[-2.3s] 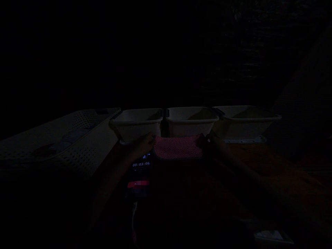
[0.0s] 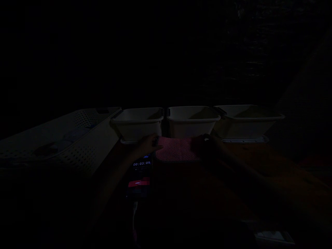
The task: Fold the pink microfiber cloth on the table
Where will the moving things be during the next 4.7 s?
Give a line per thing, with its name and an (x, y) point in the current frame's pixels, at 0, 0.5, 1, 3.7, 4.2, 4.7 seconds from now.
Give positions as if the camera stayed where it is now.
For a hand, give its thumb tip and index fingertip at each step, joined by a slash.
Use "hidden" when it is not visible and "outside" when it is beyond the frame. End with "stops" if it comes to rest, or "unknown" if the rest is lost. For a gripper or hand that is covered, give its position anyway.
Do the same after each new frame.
pink microfiber cloth: (177, 150) (178, 149) (178, 149) (181, 156) (178, 156) (179, 158)
left hand: (162, 146)/(160, 141) (159, 146)/(159, 141) (159, 146)/(158, 141) (168, 162)/(179, 165) (159, 146)/(167, 146) (164, 158)/(171, 161)

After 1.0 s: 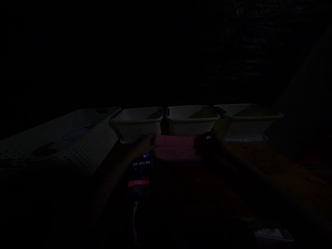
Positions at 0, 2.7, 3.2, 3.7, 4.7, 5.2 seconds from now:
pink microfiber cloth: (177, 148) (181, 155) (178, 155) (179, 158) (183, 186) (185, 191)
left hand: (159, 146)/(158, 141) (168, 162)/(179, 164) (159, 145)/(167, 146) (164, 158)/(170, 161) (171, 174)/(181, 156) (169, 155)/(175, 152)
right hand: (205, 144)/(203, 138) (203, 140)/(202, 136) (203, 143)/(202, 140) (198, 143)/(198, 141) (183, 159)/(177, 154) (179, 164)/(171, 158)

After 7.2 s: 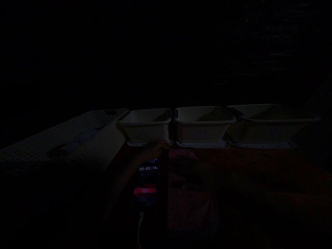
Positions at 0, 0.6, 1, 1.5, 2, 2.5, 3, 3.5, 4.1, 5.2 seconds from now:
pink microfiber cloth: (190, 194) (185, 194) (184, 190) (190, 194) (190, 191) (189, 189) (187, 188) (188, 192) (189, 189) (189, 192)
right hand: (184, 189)/(168, 167) (183, 188)/(172, 164) (183, 205)/(167, 175) (181, 188)/(167, 165) (180, 214)/(165, 182) (177, 219)/(161, 193) (176, 221)/(162, 202) (170, 198)/(163, 180) (174, 204)/(158, 187) (174, 214)/(165, 178)

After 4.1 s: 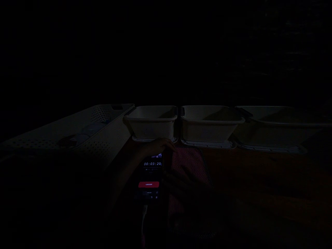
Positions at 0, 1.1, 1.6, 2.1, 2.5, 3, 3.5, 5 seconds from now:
pink microfiber cloth: (192, 187) (193, 189) (191, 184) (192, 194) (192, 192) (192, 190) (191, 193) (189, 191)
right hand: (177, 201)/(163, 182) (178, 210)/(169, 175) (178, 218)/(169, 206) (180, 194)/(170, 188) (181, 187)/(175, 161) (182, 207)/(168, 177) (183, 177)/(173, 161) (182, 204)/(170, 172)

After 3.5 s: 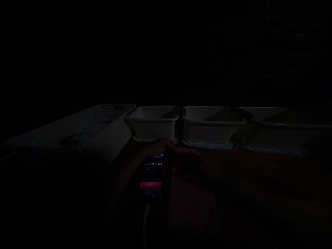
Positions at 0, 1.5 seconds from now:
right hand: (184, 177)/(174, 161) (183, 204)/(171, 172)

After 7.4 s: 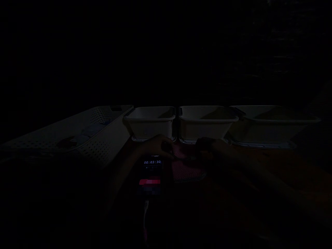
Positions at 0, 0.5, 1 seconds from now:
left hand: (173, 159)/(175, 154) (181, 158)/(185, 155) (180, 166)/(184, 163)
right hand: (203, 158)/(198, 154) (207, 163)/(201, 160) (203, 166)/(196, 160)

